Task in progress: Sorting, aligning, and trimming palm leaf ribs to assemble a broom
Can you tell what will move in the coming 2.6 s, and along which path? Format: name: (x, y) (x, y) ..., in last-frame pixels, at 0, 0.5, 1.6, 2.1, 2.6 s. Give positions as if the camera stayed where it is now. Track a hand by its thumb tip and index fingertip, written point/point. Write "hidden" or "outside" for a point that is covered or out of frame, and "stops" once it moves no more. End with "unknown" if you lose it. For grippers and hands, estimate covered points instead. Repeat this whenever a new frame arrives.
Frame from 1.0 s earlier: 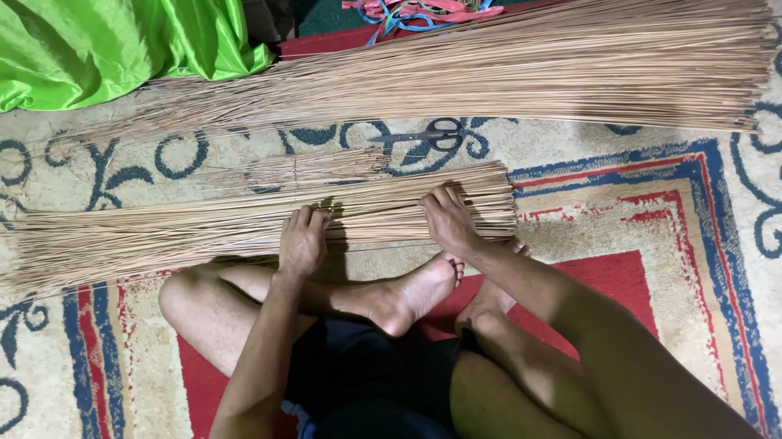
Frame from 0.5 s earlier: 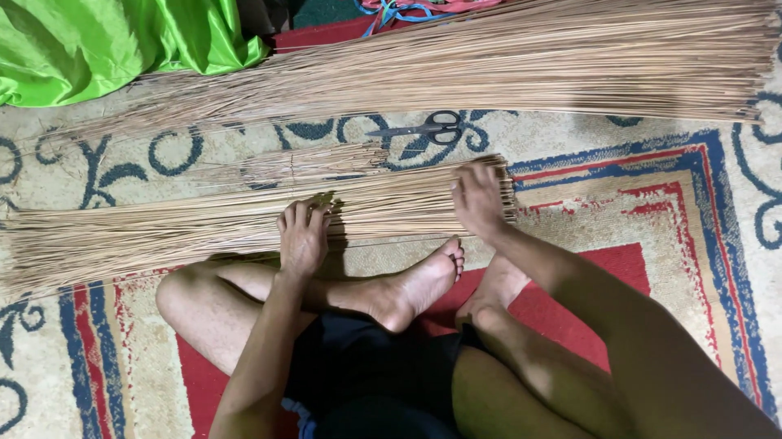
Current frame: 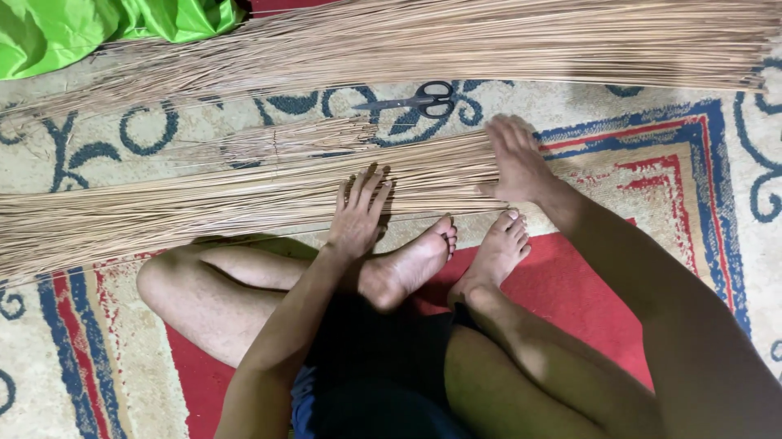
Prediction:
left hand: (383, 228)/(389, 183) (374, 215)/(362, 173) (304, 106)/(303, 102) (301, 88)/(304, 87) (299, 108)/(303, 109)
right hand: (476, 187)/(485, 123) (466, 216)/(456, 152) (371, 122)/(366, 87) (371, 130)/(367, 95) (352, 117)/(342, 89)

